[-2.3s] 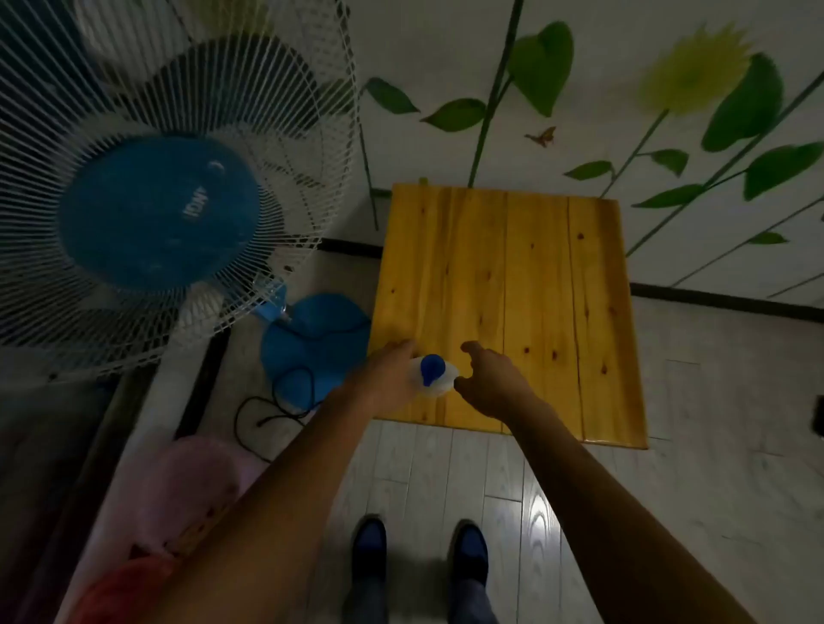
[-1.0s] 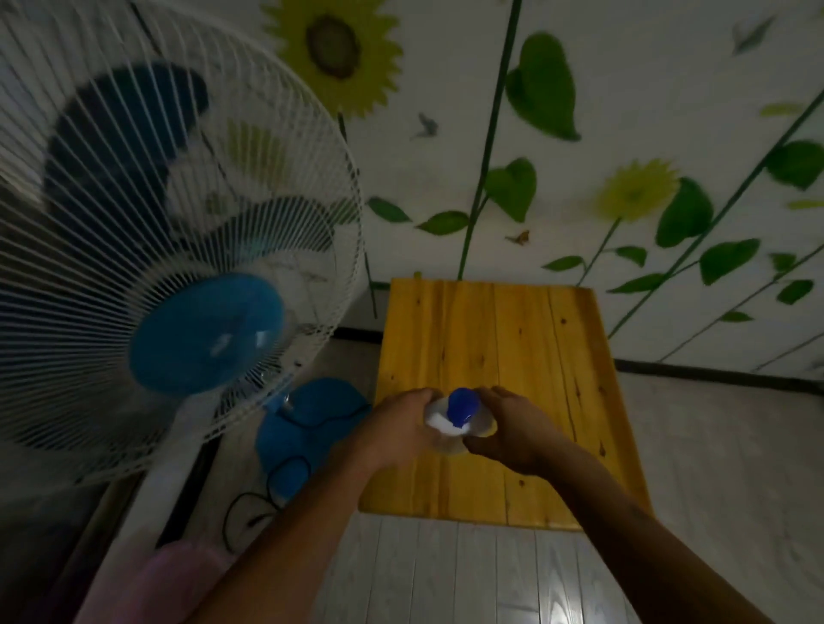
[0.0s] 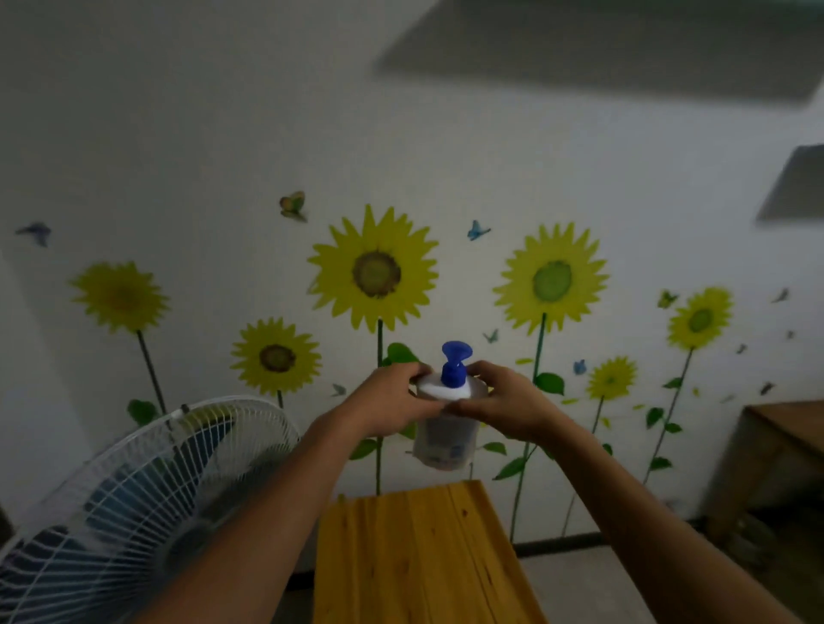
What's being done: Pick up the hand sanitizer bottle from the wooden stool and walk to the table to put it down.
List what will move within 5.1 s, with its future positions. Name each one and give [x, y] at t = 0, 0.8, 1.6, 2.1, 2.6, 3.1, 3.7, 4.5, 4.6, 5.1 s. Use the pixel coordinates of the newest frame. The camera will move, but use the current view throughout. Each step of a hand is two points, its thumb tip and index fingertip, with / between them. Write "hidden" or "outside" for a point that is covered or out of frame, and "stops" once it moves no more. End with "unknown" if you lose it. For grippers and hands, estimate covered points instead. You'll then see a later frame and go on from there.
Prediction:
white hand sanitizer bottle with blue pump: [447, 418] [706, 451] outside outside outside outside outside outside outside outside
left hand: [447, 403]/[440, 370] [718, 443]/[721, 408] outside outside outside outside outside outside outside outside
right hand: [448, 403]/[456, 371] [730, 436]/[743, 408] outside outside outside outside outside outside outside outside

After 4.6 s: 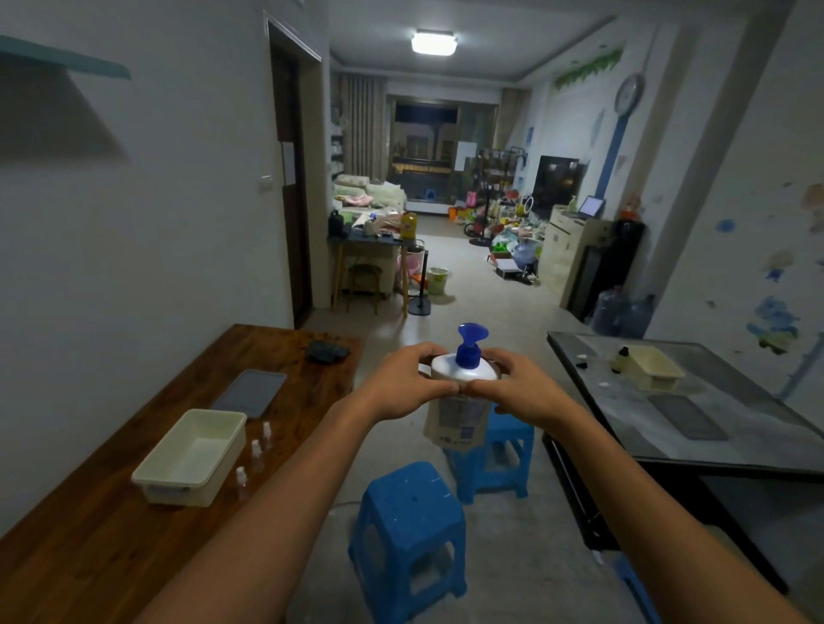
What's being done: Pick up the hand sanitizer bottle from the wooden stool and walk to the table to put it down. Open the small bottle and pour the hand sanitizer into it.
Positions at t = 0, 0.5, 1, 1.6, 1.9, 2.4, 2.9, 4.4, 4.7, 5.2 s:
white hand sanitizer bottle with blue pump: [460, 399] [436, 319] [361, 303] [284, 339] [277, 361] [288, 380] [290, 386] stops
small clear plastic bottle: [268, 439] [268, 439] hidden hidden hidden hidden hidden [291, 441] stops
white spray cap with tube: [266, 427] [266, 427] hidden hidden hidden hidden hidden [298, 418] stops
left hand: [457, 383]/[452, 350] [435, 311]/[426, 292] [361, 300]/[348, 287] [288, 334]/[272, 332] [281, 353]/[266, 354] [295, 376]/[279, 373] [293, 383]/[270, 378] [297, 431]/[297, 430] [291, 426]/[299, 431] [294, 424]/[298, 436]
right hand: [459, 381]/[467, 351] [437, 307]/[437, 292] [363, 294]/[356, 282] [289, 333]/[276, 325] [284, 355]/[266, 347] [297, 377]/[276, 369] [299, 383]/[279, 364] [300, 415]/[298, 419] stops

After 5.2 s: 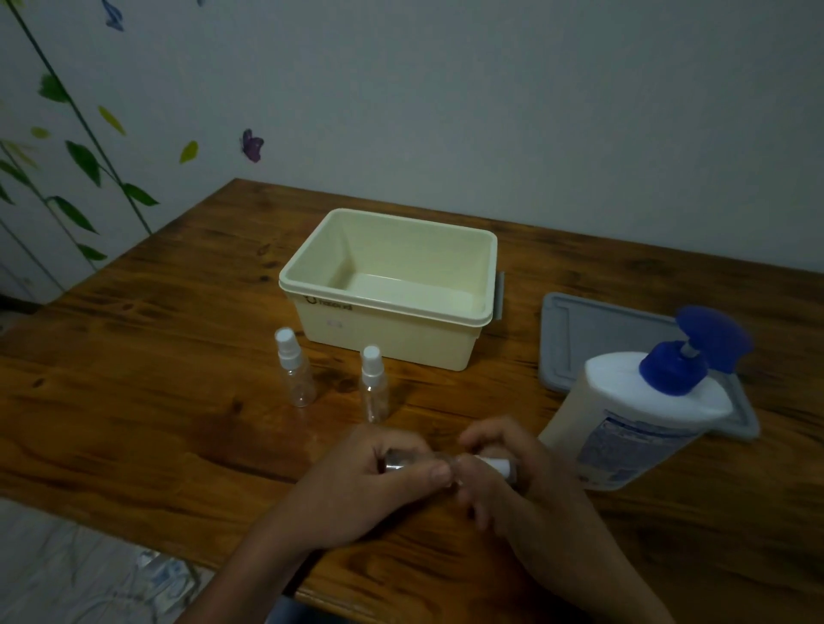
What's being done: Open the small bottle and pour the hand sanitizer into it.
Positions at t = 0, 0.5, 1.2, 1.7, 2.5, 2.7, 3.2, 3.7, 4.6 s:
white hand sanitizer bottle with blue pump: [637, 414] [637, 414] [637, 414] [637, 414] [649, 414] [651, 420] [650, 422] [647, 427] [648, 440]
small clear plastic bottle: [412, 464] [388, 465] [306, 416] [493, 364] [605, 350] [614, 346] [619, 332] [613, 335] [606, 346]
white spray cap with tube: [492, 470] [478, 490] [444, 474] [483, 467] stops
left hand: [451, 464]/[434, 496] [441, 457]/[421, 510] [306, 410]/[307, 453] [504, 362]/[468, 416] [652, 346]/[628, 368] [663, 344]/[644, 355] [661, 337]/[660, 329] [654, 343]/[654, 326] [649, 354]/[654, 340]
right hand: [459, 469]/[458, 453] [435, 505]/[456, 471] [432, 489]/[419, 449] [452, 504]/[444, 461] [729, 292]/[711, 302] [732, 286]/[713, 306] [720, 290]/[688, 305] [713, 294]/[675, 313] [712, 314]/[664, 327]

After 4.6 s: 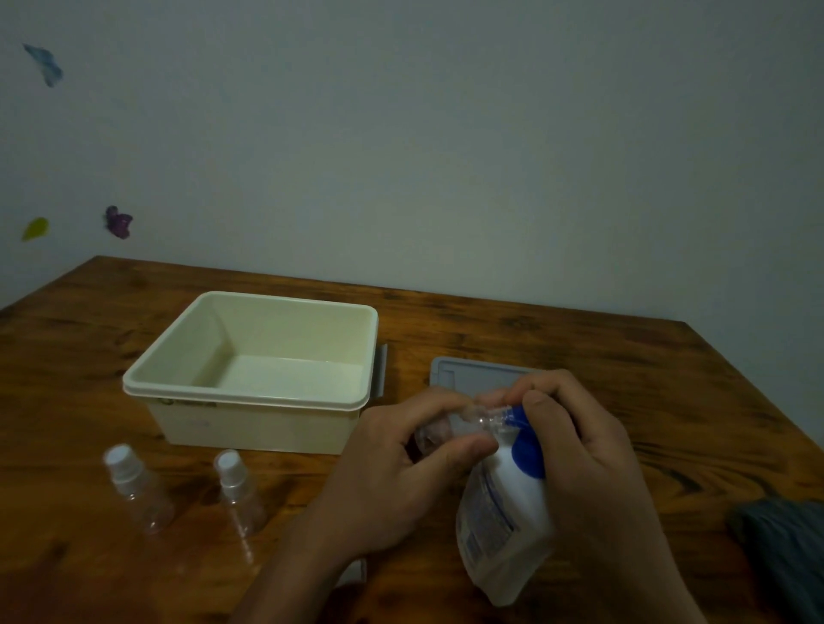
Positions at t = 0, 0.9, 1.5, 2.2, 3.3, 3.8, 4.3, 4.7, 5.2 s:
white hand sanitizer bottle with blue pump: [506, 515] [508, 492] [507, 486] [500, 496] [499, 502] stops
left hand: [488, 434]/[494, 417] [493, 452]/[495, 401] [509, 457]/[509, 410] [494, 451]/[492, 404] [491, 450]/[489, 406] [486, 446]/[487, 404] stops
right hand: [529, 392]/[495, 407] [538, 394]/[505, 397] [531, 384]/[498, 403] [538, 399]/[501, 399] [554, 414]/[505, 383] [536, 406]/[506, 391] [539, 410]/[513, 380] [539, 412]/[511, 390] [541, 410]/[499, 390]

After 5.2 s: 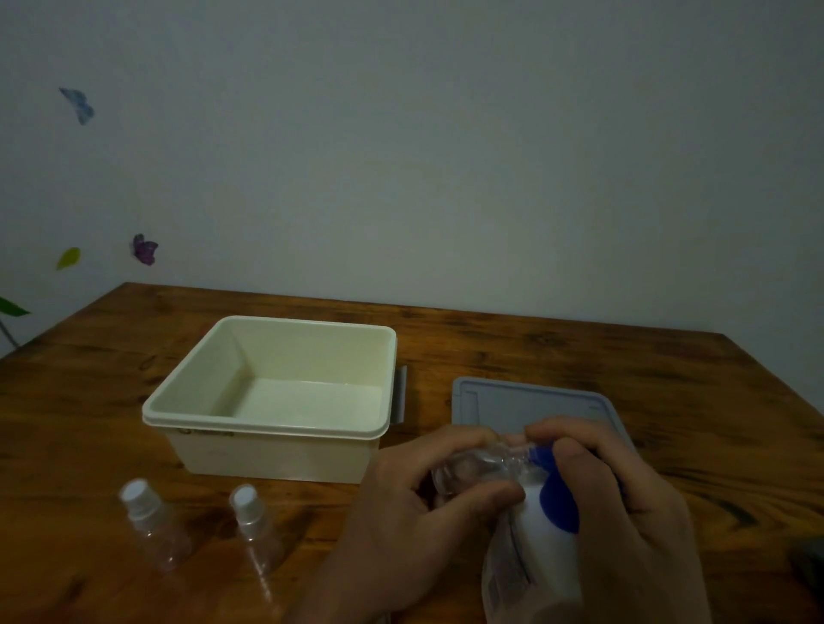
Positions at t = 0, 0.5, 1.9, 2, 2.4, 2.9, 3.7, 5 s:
right hand: [582, 451]/[531, 426] [571, 438]/[518, 421] [577, 446]/[527, 442] [578, 446]/[530, 442] [570, 446]/[528, 442] [583, 449]/[534, 429] [577, 461]/[533, 450] [586, 459]/[527, 429]

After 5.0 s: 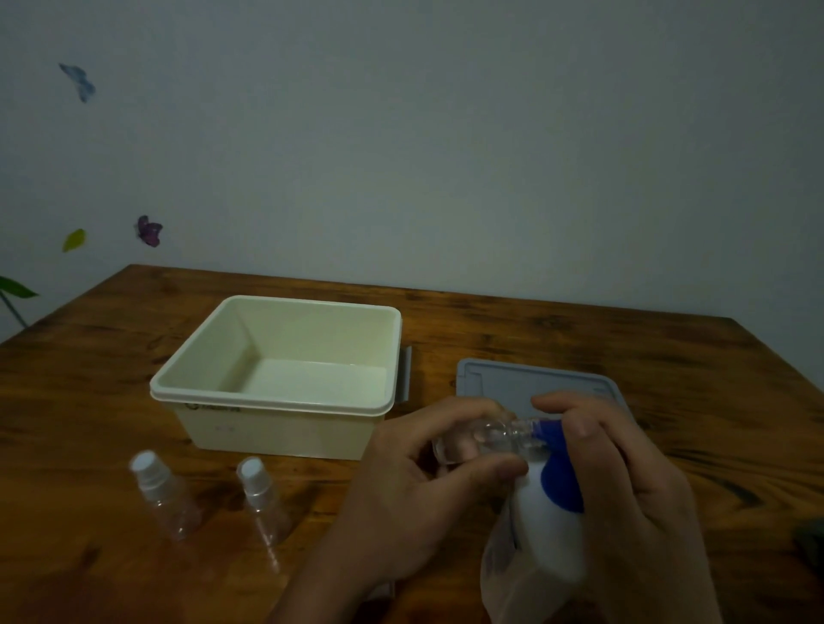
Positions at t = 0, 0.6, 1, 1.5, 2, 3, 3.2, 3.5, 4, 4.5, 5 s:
small clear plastic bottle: [482, 440] [481, 439] [482, 439] [481, 439] [483, 439] [489, 445] [491, 447] [488, 444] [487, 443] [496, 451] [499, 455]
left hand: [530, 465]/[543, 413] [529, 465]/[544, 410] [527, 467]/[538, 412] [528, 468]/[545, 408] [531, 475]/[550, 411] [533, 479]/[550, 418] [542, 481]/[553, 418] [537, 466]/[536, 435] [538, 460]/[531, 416] [542, 470]/[536, 424] [543, 473]/[541, 424]
right hand: [592, 429]/[533, 401] [585, 418]/[536, 395] [594, 433]/[545, 389] [595, 428]/[545, 389] [601, 431]/[543, 403] [591, 432]/[539, 410] [582, 427]/[537, 414] [589, 426]/[545, 410] [590, 404]/[552, 391] [574, 396]/[545, 401] [583, 408]/[546, 413]

